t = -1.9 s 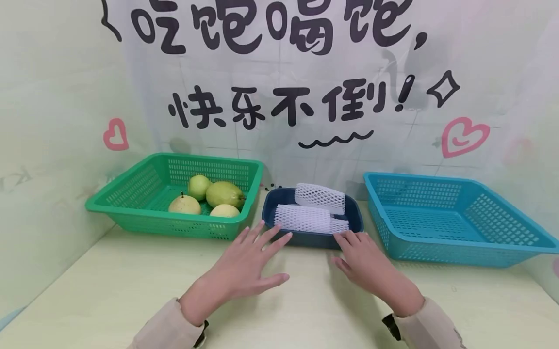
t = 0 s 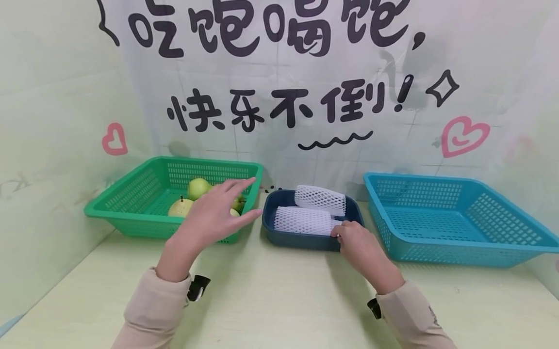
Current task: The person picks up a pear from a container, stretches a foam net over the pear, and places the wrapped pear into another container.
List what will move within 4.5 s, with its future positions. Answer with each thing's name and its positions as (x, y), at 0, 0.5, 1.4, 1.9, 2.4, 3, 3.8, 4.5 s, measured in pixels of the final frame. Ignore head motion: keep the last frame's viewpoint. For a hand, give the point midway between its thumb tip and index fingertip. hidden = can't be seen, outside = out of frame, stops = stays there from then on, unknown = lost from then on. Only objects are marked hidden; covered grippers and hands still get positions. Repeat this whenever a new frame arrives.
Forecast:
round yellow pear: (231, 214) (231, 214) (231, 214) (231, 214) (229, 215) (226, 214) (228, 209) (229, 200)
left hand: (250, 195) (227, 191) (218, 202) (221, 207) (225, 210) (224, 210) (226, 204) (225, 188)

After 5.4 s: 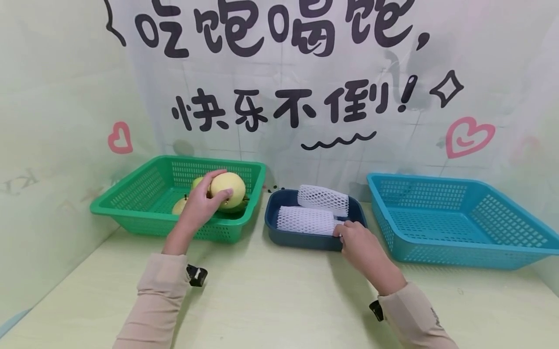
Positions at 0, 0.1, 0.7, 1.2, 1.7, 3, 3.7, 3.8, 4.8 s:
round yellow pear: (228, 190) (227, 189) (256, 197) (286, 235) (298, 276) (304, 270) stops
left hand: (222, 180) (221, 178) (252, 186) (286, 226) (301, 267) (290, 253) (303, 266) stops
right hand: (332, 238) (332, 238) (332, 237) (332, 237) (331, 238) (332, 238) (332, 238) (332, 238) (336, 221)

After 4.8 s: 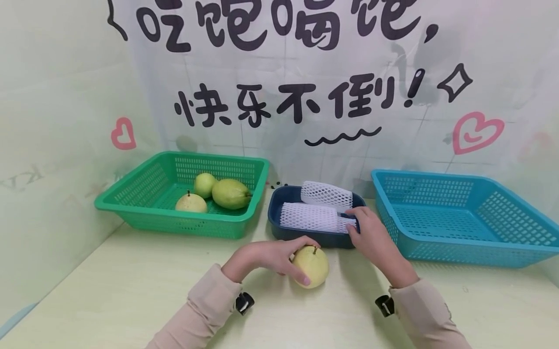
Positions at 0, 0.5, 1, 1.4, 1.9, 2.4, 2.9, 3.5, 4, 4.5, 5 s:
white foam net sleeve: (327, 196) (327, 196) (327, 196) (327, 196) (332, 194) (348, 203) (354, 196) (355, 198) (345, 213) (332, 228) (325, 236)
right hand: (339, 218) (337, 214) (333, 217) (333, 218) (338, 211) (347, 203) (363, 194) (370, 187) (359, 200) (339, 213) (324, 221)

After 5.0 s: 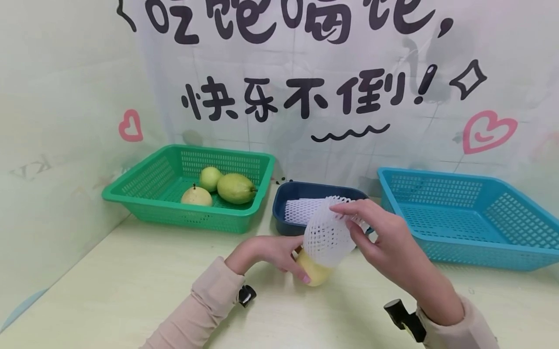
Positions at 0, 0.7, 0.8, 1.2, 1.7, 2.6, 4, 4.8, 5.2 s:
white foam net sleeve: (332, 233) (331, 240) (331, 242) (330, 249) (325, 255) (322, 256) (319, 257) stops
left hand: (309, 260) (305, 262) (303, 263) (302, 265) (299, 266) (299, 263) (302, 259) (300, 266) (301, 267)
right hand: (331, 218) (322, 226) (323, 230) (323, 243) (315, 249) (309, 238) (311, 259) (313, 262) (312, 264)

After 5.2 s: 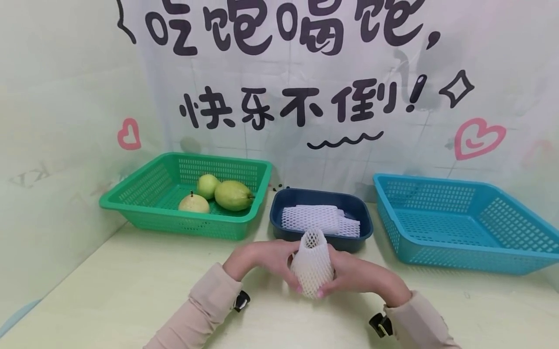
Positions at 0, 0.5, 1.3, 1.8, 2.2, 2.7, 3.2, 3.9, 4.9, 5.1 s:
round yellow pear: (311, 274) (316, 257) (325, 271) (320, 278) stops
white foam net sleeve: (312, 264) (314, 246) (315, 268) (311, 274) (312, 273) stops
left hand: (298, 273) (306, 257) (279, 257) (277, 267) (274, 270) (275, 275) (280, 273) stops
right hand: (309, 269) (307, 248) (315, 269) (310, 275) (315, 273) (318, 269) (307, 272) stops

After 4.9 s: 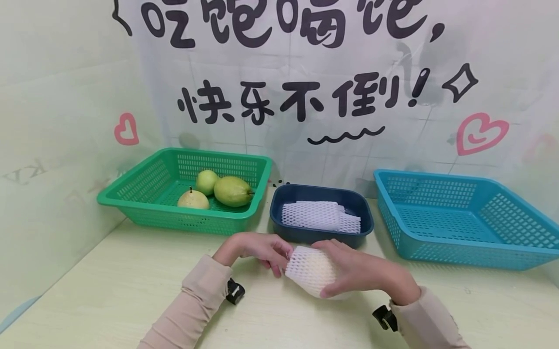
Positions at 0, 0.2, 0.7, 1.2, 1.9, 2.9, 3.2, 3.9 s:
round yellow pear: (324, 273) (324, 274) (324, 274) (325, 274) (324, 274) (345, 246) (376, 226) (429, 200)
white foam net sleeve: (316, 271) (316, 272) (316, 272) (317, 272) (316, 272) (338, 244) (370, 223) (423, 196)
left hand: (281, 267) (281, 267) (281, 257) (265, 223) (237, 216) stops
right hand: (308, 268) (308, 269) (309, 268) (309, 267) (309, 268) (333, 242) (363, 223) (417, 197)

